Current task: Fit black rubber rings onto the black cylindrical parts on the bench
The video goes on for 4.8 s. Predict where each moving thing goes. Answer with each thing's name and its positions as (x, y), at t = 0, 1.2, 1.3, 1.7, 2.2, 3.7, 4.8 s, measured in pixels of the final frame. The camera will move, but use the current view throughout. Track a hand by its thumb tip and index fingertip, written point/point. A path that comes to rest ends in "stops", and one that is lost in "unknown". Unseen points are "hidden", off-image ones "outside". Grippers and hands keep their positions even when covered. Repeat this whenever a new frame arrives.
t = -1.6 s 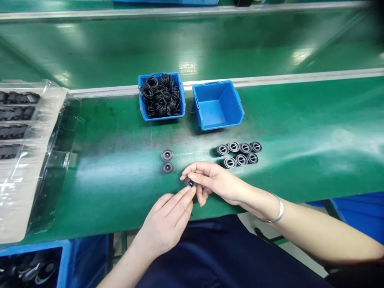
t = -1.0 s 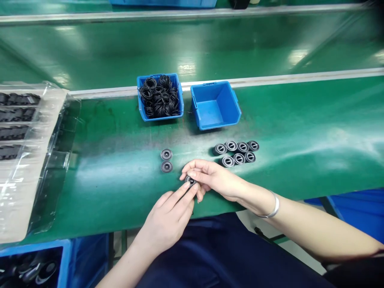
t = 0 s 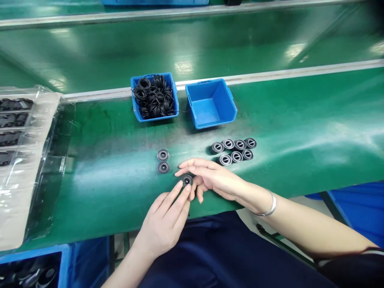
black cylindrical part: (187, 181) (187, 179) (187, 180) (180, 163) (172, 152) stops
black cylindrical part: (225, 160) (225, 160) (225, 160) (225, 160) (225, 160) (225, 160) (193, 180)
bunch of black rubber rings: hidden hidden hidden hidden (185, 194) (177, 201) hidden
left hand: (183, 211)/(191, 201) (181, 209)/(191, 197) (182, 210)/(192, 198) (180, 192)/(186, 182) (177, 189)/(187, 181) (172, 197)/(182, 190) (187, 205)/(195, 197)
right hand: (188, 169)/(182, 169) (190, 180)/(182, 173) (190, 180)/(182, 174) (193, 171)/(186, 155) (217, 184)/(211, 173) (197, 171)/(202, 177) (186, 174)/(188, 177)

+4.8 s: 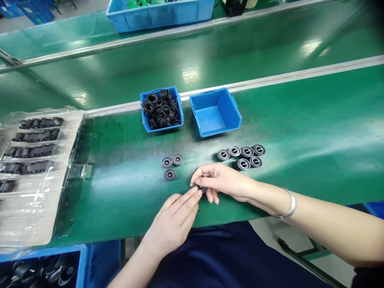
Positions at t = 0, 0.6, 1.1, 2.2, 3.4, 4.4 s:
right hand: (192, 182)/(194, 184) (205, 186)/(195, 180) (200, 183)/(192, 185) (200, 182)/(194, 178) (199, 178)/(192, 177) (201, 177)/(193, 178)

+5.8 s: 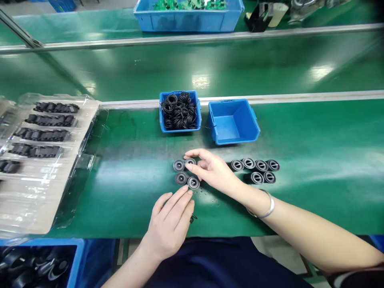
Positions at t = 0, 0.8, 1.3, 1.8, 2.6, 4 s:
bunch of black rubber rings: (192, 218) (191, 217) (181, 197) (187, 194) hidden (159, 198)
left hand: (185, 212)/(195, 204) (184, 210)/(194, 202) (173, 190)/(183, 187) (180, 185)/(187, 186) (184, 190)/(191, 187) (156, 194)/(165, 190)
right hand: (187, 166)/(185, 157) (192, 169)/(184, 159) (187, 174)/(183, 161) (187, 172)/(185, 163) (188, 173)/(184, 163) (200, 179)/(184, 156)

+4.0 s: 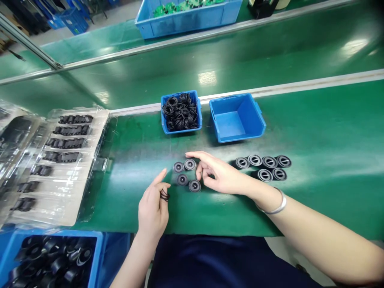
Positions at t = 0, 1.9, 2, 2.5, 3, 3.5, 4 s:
black cylindrical part: (242, 163) (241, 163) (240, 164) (217, 185) stops
bunch of black rubber rings: (164, 196) hidden (169, 214) (201, 210) (203, 213) (212, 218) (215, 215)
right hand: (204, 178)/(187, 156) (236, 174)/(232, 150) (237, 175)/(232, 154) (215, 217)/(214, 210) (222, 184)/(226, 188) (219, 183)/(224, 188) (218, 181)/(219, 182)

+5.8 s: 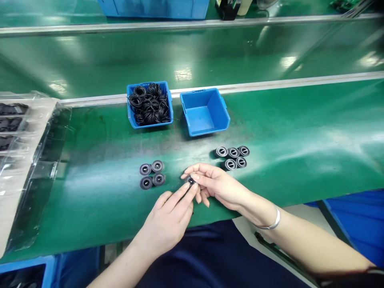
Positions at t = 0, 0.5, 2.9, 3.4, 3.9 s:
black cylindrical part: (191, 180) (191, 182) (197, 185) (192, 183) (190, 183)
right hand: (191, 176)/(185, 177) (192, 177)/(186, 175) (198, 181)/(189, 175) (193, 177)/(188, 173) (189, 176)/(187, 174)

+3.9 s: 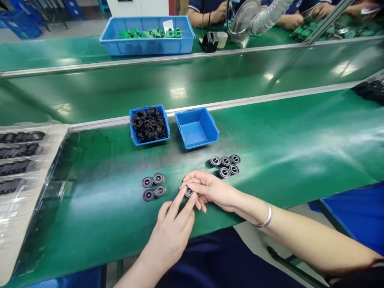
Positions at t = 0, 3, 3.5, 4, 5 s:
black cylindrical part: (188, 192) (168, 177) stops
black cylindrical part: (215, 162) (198, 193) stops
right hand: (188, 185)/(186, 184) (198, 205)/(195, 198) (202, 236)/(202, 221) (208, 227)/(213, 223) (198, 209)/(205, 215)

